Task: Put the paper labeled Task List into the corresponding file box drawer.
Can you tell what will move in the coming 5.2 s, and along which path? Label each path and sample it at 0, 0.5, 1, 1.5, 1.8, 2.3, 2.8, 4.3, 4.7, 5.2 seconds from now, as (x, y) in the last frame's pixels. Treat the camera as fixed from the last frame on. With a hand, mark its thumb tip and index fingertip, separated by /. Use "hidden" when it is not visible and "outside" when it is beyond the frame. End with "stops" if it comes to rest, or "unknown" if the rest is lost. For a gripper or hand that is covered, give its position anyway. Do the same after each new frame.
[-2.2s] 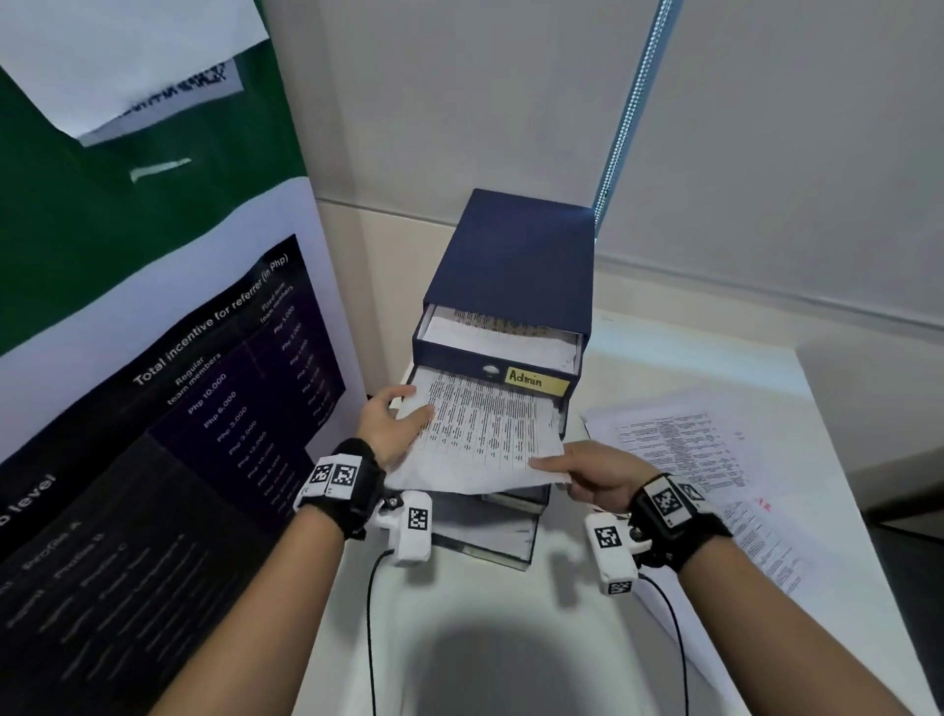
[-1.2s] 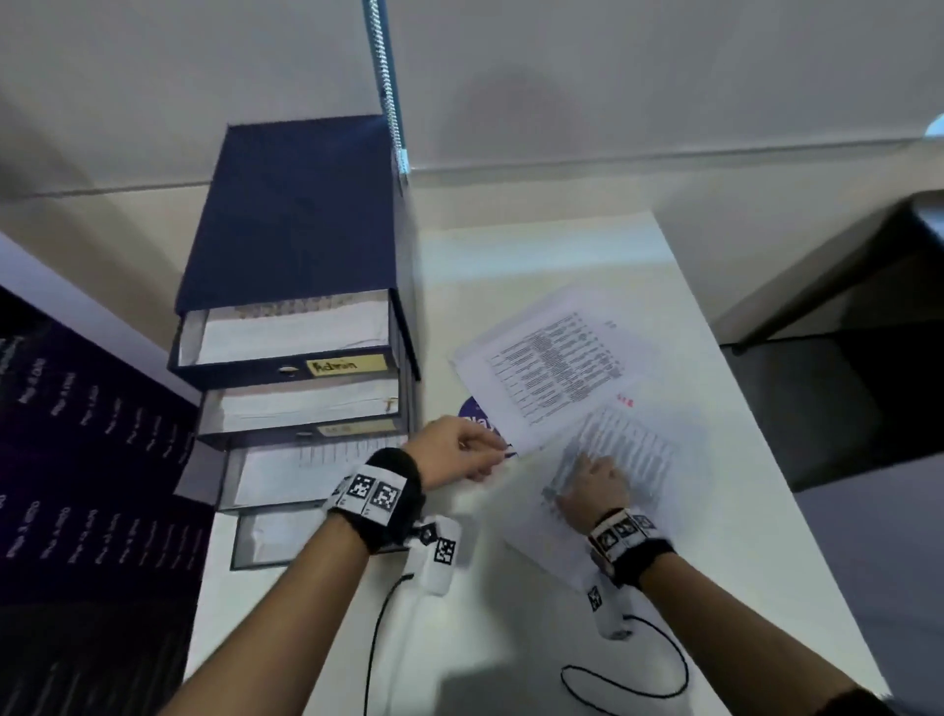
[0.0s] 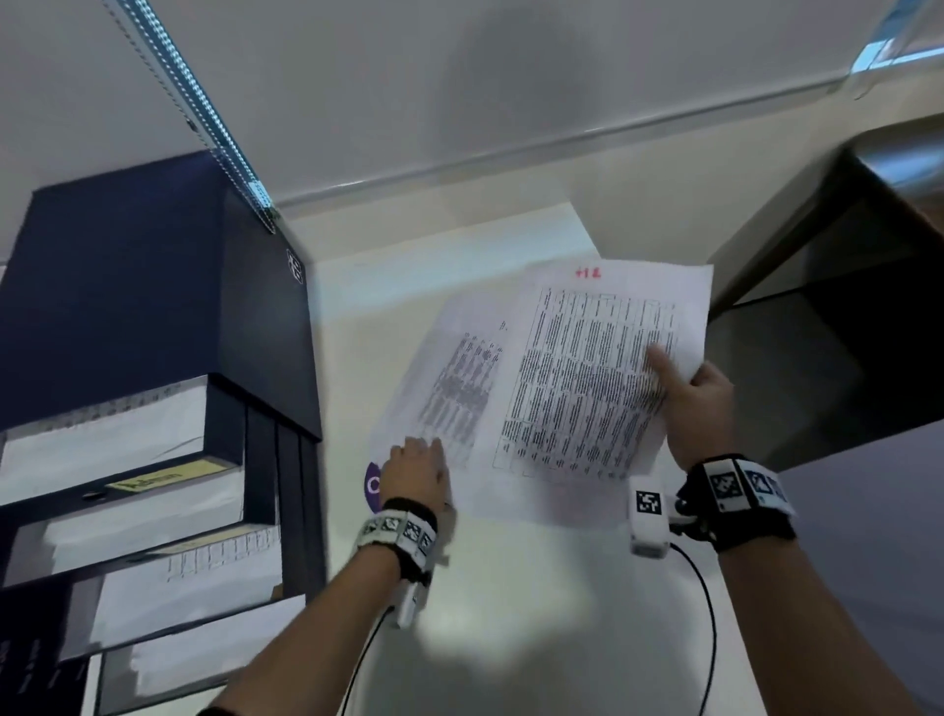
printed sheets with red HR heading: (587, 387) (501, 494) (498, 536) (479, 525) (381, 628) outside outside (152, 521) (127, 527) (127, 527)
printed sheets with black H.R. heading: (504, 369) (504, 369) (504, 369) (504, 369) (504, 369) (504, 369) (504, 369) (504, 369) (496, 439) (492, 459)
left hand: (438, 467)/(433, 440) (427, 465)/(410, 450) (449, 552)/(448, 506) (425, 470)/(393, 504) (321, 553)/(305, 590) outside/(10, 652) outside (161, 530)/(182, 531) (366, 510)/(379, 497) (435, 466)/(438, 481)
right hand: (651, 353)/(650, 355) (543, 462)/(552, 451) (547, 487)/(555, 495) (526, 459)/(547, 439) (449, 483)/(449, 443) (196, 570)/(215, 573) (162, 707)/(164, 647) (349, 460)/(350, 454) (477, 517)/(487, 510) (526, 489)/(554, 503)

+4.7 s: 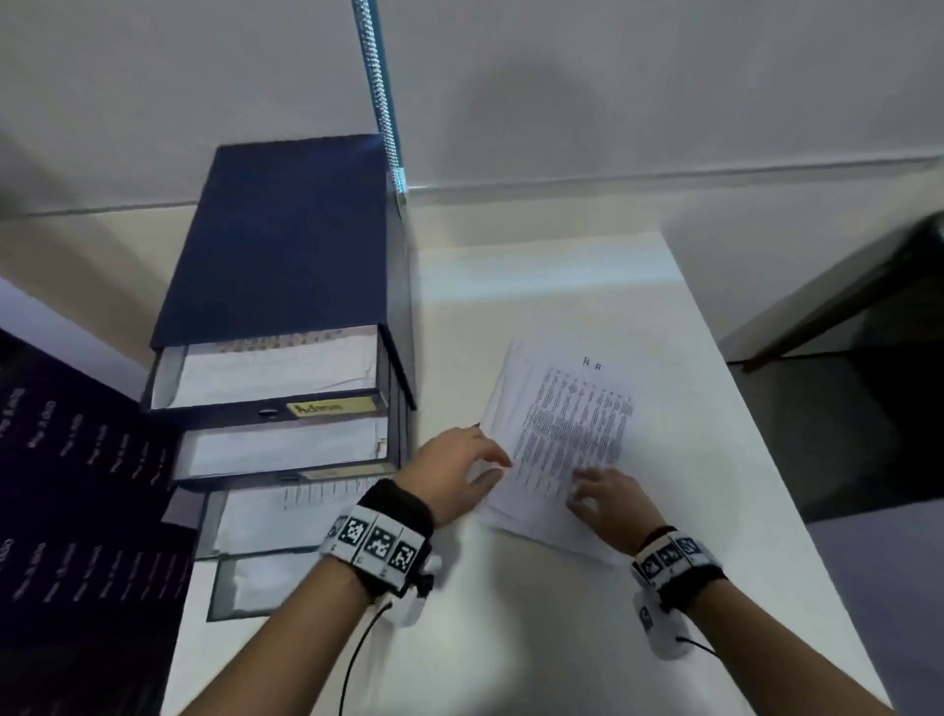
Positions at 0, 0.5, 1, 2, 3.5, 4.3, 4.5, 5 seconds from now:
printed sheets with black H.R. heading: (568, 440) (566, 457) (606, 467) (574, 434) (313, 450) (294, 444) stops
printed sheets with faint HR heading: hidden hidden hidden hidden (537, 478) (565, 515) (576, 514) (627, 480)
left hand: (500, 468)/(507, 460) (535, 448)/(533, 463) (528, 480)/(492, 440) (524, 470)/(529, 427) (250, 487)/(254, 476) (501, 488)/(504, 467) (494, 501)/(487, 483) (506, 534)/(492, 501)
right hand: (570, 500)/(574, 498) (612, 485)/(641, 501) (695, 503)/(706, 490) (622, 453)/(620, 433) (351, 466)/(367, 470) (578, 512)/(599, 506) (609, 505)/(654, 477) (664, 497)/(669, 499)

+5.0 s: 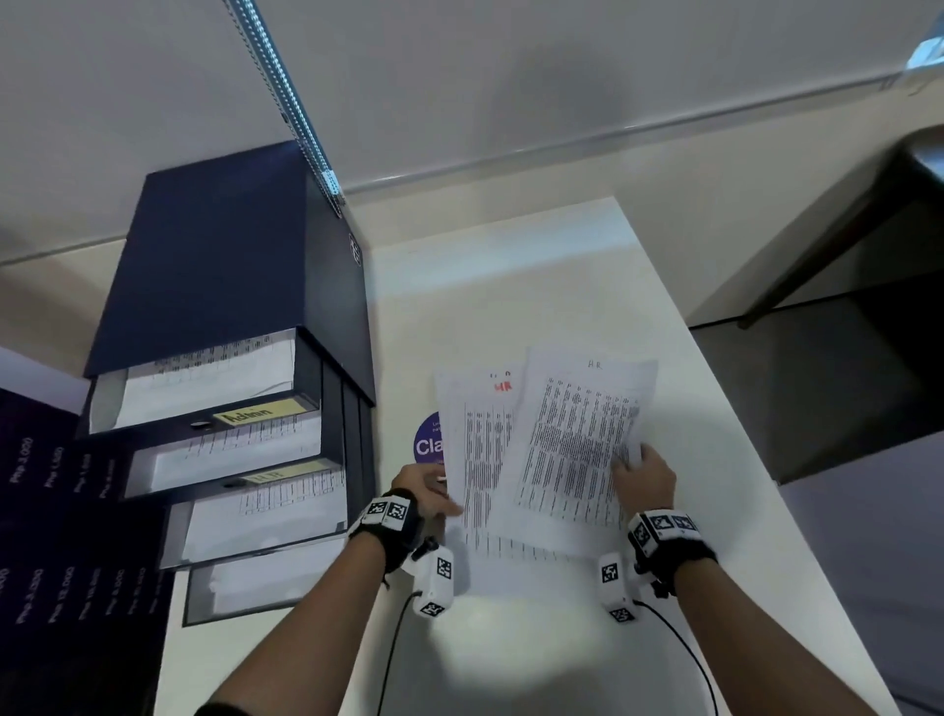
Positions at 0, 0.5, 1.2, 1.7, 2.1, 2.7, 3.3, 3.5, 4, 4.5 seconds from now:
printed sheets with faint HR heading: (572, 450) (530, 470) (509, 471) (520, 453) (506, 412) (530, 512) (551, 386) (520, 410) (445, 406) (259, 584)
left hand: (462, 517)/(451, 487) (432, 462)/(430, 452) (449, 471)/(445, 446) (460, 451)/(451, 428) (407, 392)/(393, 431) (440, 438)/(396, 475) (453, 422)/(381, 365) (461, 420)/(389, 360) (375, 426)/(360, 406) (156, 591)/(160, 552)
right hand: (619, 463)/(626, 465) (566, 488)/(586, 478) (535, 491)/(551, 469) (553, 446)/(588, 402) (559, 403)/(564, 387) (566, 457)/(608, 482) (595, 374)/(599, 368) (556, 423)/(559, 406) (483, 411)/(485, 379) (296, 550)/(277, 498)

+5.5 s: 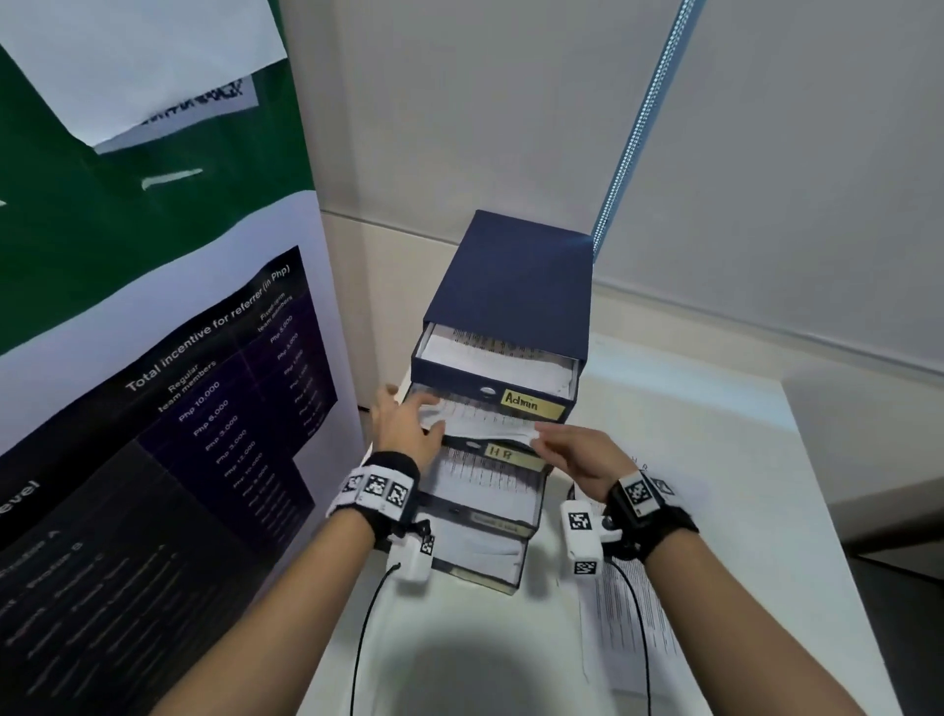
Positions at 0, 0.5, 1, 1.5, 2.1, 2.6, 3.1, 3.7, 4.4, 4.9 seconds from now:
printed sheets with faint HR heading: (475, 424) (515, 431) (492, 422) (492, 422) (492, 422) (492, 422) (492, 422) hidden hidden hidden
printed sheets with bold red HR heading: (631, 598) (637, 568) (674, 572) (678, 577) (687, 599) (749, 474) (707, 506) (483, 517) (479, 432) (497, 423)
left hand: (441, 422)/(439, 408) (515, 424)/(502, 432) (599, 527)/(589, 507) (604, 540)/(598, 516) (662, 558)/(651, 546) (675, 454)/(674, 467) (663, 477)/(638, 464) (418, 467)/(424, 444) (424, 419)/(421, 409) (478, 429)/(476, 427)
right hand: (544, 440)/(536, 431) (630, 545)/(617, 516) (679, 568)/(739, 559) (690, 573)/(752, 562) (713, 570)/(720, 582) (780, 482)/(785, 476) (752, 528)/(758, 509) (552, 495)/(539, 472) (547, 463)/(537, 454) (553, 426)/(549, 419)

